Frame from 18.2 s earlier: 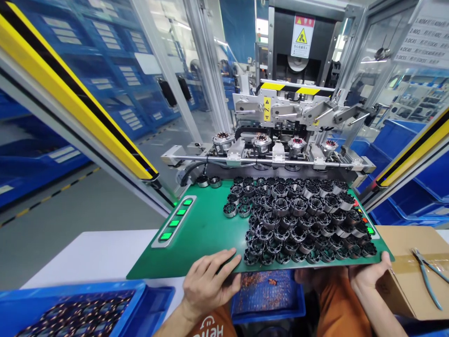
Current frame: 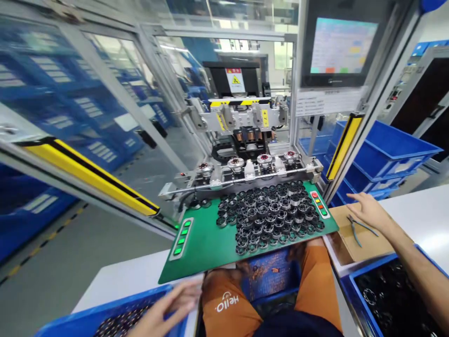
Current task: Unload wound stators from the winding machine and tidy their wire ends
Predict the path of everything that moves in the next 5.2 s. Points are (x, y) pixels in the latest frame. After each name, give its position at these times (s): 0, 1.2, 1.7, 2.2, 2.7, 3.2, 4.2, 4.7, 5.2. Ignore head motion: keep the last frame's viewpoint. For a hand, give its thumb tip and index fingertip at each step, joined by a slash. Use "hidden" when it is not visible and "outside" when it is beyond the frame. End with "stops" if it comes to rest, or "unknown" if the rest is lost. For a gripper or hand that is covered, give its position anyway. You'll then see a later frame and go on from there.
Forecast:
copper-wound stator: (203, 168) (201, 167) (186, 151) (192, 189) (198, 225) stops
copper-wound stator: (235, 163) hidden (203, 173) (205, 222) (209, 220) stops
red-wire wound stator: (265, 159) (265, 159) (265, 159) (265, 159) (265, 159) (265, 158) (246, 149) (194, 242) (197, 237)
red-wire wound stator: (290, 155) (290, 155) (290, 155) (290, 155) (290, 155) (290, 154) (290, 186) (210, 237) (209, 232)
left hand: (191, 304)/(200, 287) (206, 170)/(203, 171) (190, 161)/(189, 158) unknown

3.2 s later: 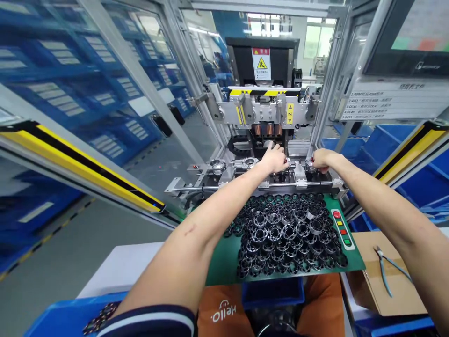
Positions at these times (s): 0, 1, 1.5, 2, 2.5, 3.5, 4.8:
red-wire wound stator: (284, 162) (266, 154) (194, 251) (198, 246) (201, 241) stops
red-wire wound stator: (315, 161) (319, 217) (213, 249) (212, 240) stops
unwound stator core: hidden hidden hidden hidden (200, 220) (181, 296) hidden
unwound stator core: hidden hidden hidden hidden (208, 215) (368, 280) (368, 264)
left hand: (290, 164)/(283, 163) (269, 164)/(262, 163) (199, 255)/(194, 257) (212, 230)/(210, 215) (218, 221)/(218, 205) (184, 297)/(188, 266) unknown
right hand: (313, 169)/(317, 168) (320, 236)/(330, 241) (203, 258)/(212, 255) (236, 219)/(238, 204) (232, 213)/(232, 201) (365, 288)/(373, 258) (362, 266)/(370, 251)

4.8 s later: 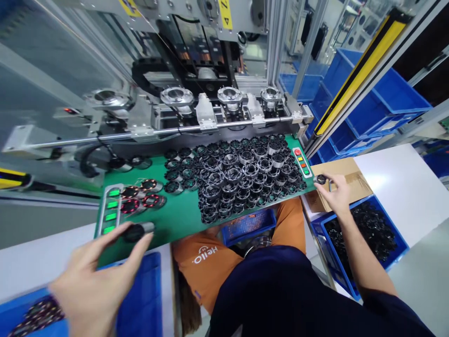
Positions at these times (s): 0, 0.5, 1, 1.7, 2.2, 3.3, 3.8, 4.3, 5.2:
unwound stator core: hidden (146, 231) (190, 150) (225, 86) (233, 98) hidden (229, 95) stops
unwound stator core: (321, 181) (320, 174) (278, 72) (270, 85) (268, 94) hidden (271, 95) stops
unwound stator core: (173, 187) (173, 187) (173, 187) (173, 187) (173, 187) hidden hidden (127, 259) (155, 234)
unwound stator core: (190, 183) (190, 183) (190, 183) (190, 183) (190, 183) hidden hidden (197, 216) (318, 183)
right hand: (316, 185)/(323, 173) (315, 178)/(319, 167) (279, 84)/(274, 71) (274, 92)/(265, 86) (270, 107)/(264, 86) (202, 122)/(198, 112) (160, 193)/(169, 189) (137, 291)/(156, 226) (316, 186)/(320, 177)

